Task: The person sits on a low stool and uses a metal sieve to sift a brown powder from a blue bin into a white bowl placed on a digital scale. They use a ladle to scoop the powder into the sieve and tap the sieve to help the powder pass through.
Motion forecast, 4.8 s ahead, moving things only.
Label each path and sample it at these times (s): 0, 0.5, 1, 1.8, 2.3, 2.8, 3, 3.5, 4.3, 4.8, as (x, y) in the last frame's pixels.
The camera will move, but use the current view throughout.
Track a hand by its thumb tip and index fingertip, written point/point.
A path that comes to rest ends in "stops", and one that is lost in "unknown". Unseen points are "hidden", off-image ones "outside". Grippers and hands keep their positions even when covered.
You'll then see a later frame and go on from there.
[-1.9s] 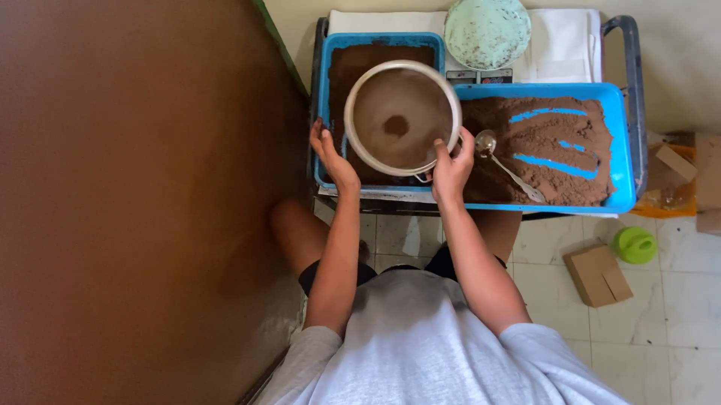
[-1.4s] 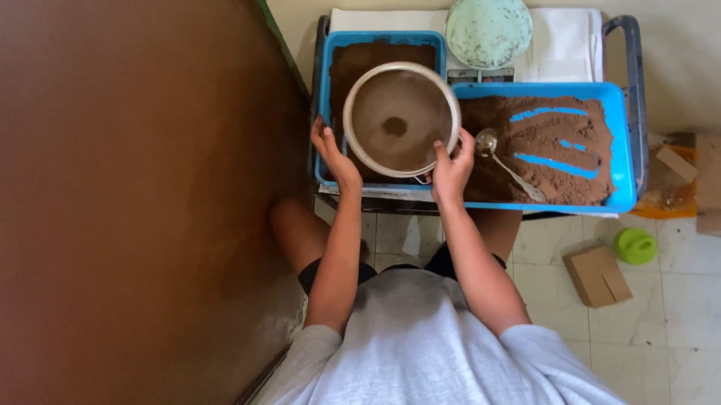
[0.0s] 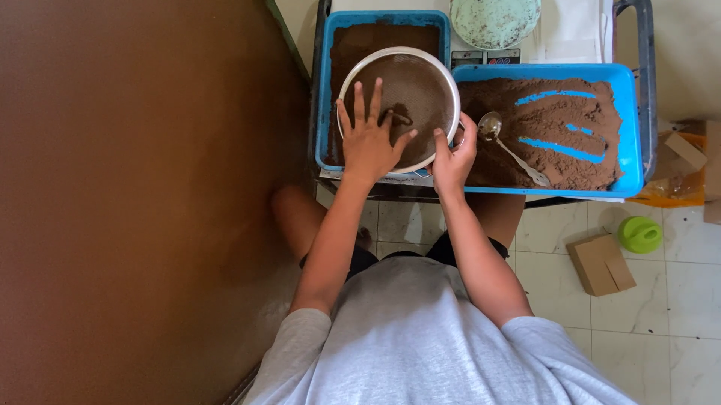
round metal sieve: (399, 110) (421, 96) (404, 103) (407, 103) (411, 96) (414, 99) (415, 98) (398, 115) (405, 108) (393, 119)
left hand: (417, 133)/(391, 114) (327, 111)/(333, 117) (337, 104)/(331, 100) (333, 108)/(328, 101) (328, 109)/(321, 103) (331, 112)/(323, 104) (331, 111)/(324, 103) (331, 112)/(326, 103) (323, 116)/(315, 108) (326, 115)/(319, 106)
right hand: (441, 130)/(457, 112) (455, 124)/(474, 114) (440, 125)/(458, 112) (445, 127)/(460, 115) (447, 124)/(464, 112) (447, 128)/(465, 117) (451, 128)/(467, 116) (438, 133)/(451, 118) (443, 132)/(457, 118) (439, 129)/(450, 116)

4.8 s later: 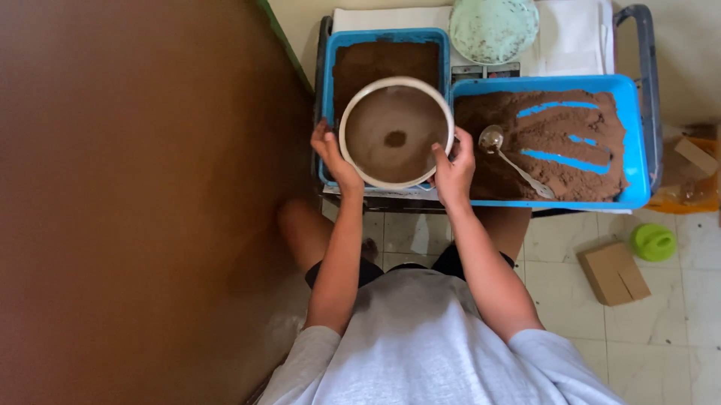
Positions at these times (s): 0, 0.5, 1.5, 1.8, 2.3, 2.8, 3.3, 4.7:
round metal sieve: (395, 133) (402, 112) (415, 101) (408, 96) (389, 101) (378, 107) (390, 113) (391, 126)
small metal ladle: (509, 162) (509, 162) (509, 162) (509, 162) (510, 166) (508, 165) (504, 155) (418, 122)
left hand: (329, 131)/(322, 122) (316, 137)/(308, 129) (396, 154)/(373, 142) (380, 151)/(359, 135) (352, 143)/(342, 127) (341, 147)/(334, 132) (341, 144)/(340, 129) (347, 149)/(354, 141)
right hand: (441, 142)/(451, 129) (447, 129)/(458, 117) (452, 140)/(472, 127) (452, 140)/(472, 127) (532, 187)/(539, 184) (534, 189)/(546, 191) (525, 168)/(525, 158) (460, 129)/(443, 115)

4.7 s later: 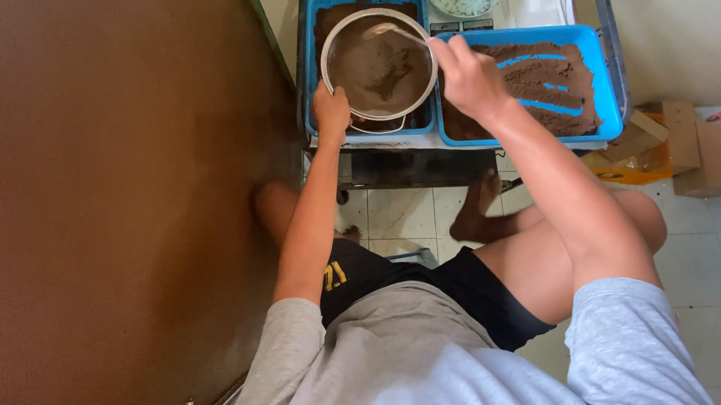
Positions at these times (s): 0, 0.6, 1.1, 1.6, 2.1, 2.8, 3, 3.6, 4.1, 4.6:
round metal sieve: (379, 64) (372, 58) (378, 53) (364, 10) (363, 37) (365, 33) (367, 31) (374, 37) (372, 30) (378, 39)
small metal ladle: (410, 36) (388, 44) (401, 41) outside (415, 16) (411, 30) (416, 17) (406, 11) stops
left hand: (336, 90)/(342, 84) (332, 85)/(339, 80) (338, 80)/(345, 71) (317, 41)/(327, 33) (321, 61)/(322, 54) (320, 55)/(327, 53) (324, 53)/(330, 52) (332, 61)/(332, 54) (332, 58)/(337, 52) (333, 62)/(341, 59)
right hand: (449, 55)/(431, 42) (430, 60)/(405, 47) (437, 54)/(417, 46) outside (465, 11)/(437, 20) (456, 27)/(435, 31) (460, 19)/(444, 19) (455, 21)/(430, 21) (446, 32)/(427, 28) (446, 19)/(426, 21)

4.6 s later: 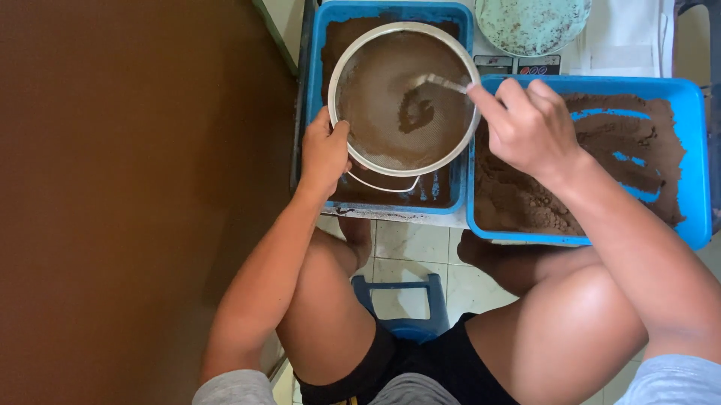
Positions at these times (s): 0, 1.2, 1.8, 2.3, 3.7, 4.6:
round metal sieve: (404, 99) (395, 89) stops
small metal ladle: (443, 82) (449, 64) (452, 57) (444, 105) (452, 68) (435, 107)
right hand: (502, 94)/(472, 89) (499, 104)/(476, 83) (502, 91)/(482, 73) (508, 112)/(479, 111) (520, 89)/(488, 81) (492, 116)/(472, 114)

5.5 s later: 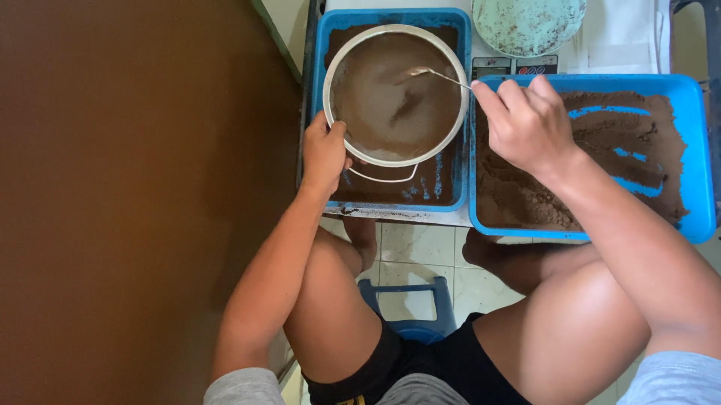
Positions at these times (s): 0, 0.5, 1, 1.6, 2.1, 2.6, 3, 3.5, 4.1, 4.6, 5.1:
round metal sieve: (395, 96) (396, 94) (397, 91) (398, 93) (403, 93) (398, 87) (392, 75) (380, 72) (387, 75) (400, 79) (400, 81)
small metal ladle: (442, 75) (449, 71) (421, 85) (420, 103) (447, 53) (451, 52) (437, 54) (436, 78) (440, 96) (474, 68) (439, 78)
left hand: (340, 126)/(350, 121) (339, 125)/(350, 116) (345, 124)/(351, 114) (346, 123)/(353, 116) (346, 124)/(355, 123) (345, 126)/(354, 117) (361, 130)/(349, 116) (355, 132)/(339, 111) (356, 129)/(345, 111) (360, 128)/(352, 107) (361, 130)/(353, 109)
right hand: (499, 90)/(476, 84) (497, 91)/(483, 80) (483, 106)/(456, 93) (468, 115)/(455, 112) (502, 88)/(480, 70) (498, 87)/(480, 68) (492, 89)/(470, 69) (492, 94)/(471, 88) (496, 103)/(473, 98) (527, 91)/(505, 74) (492, 94)/(464, 83)

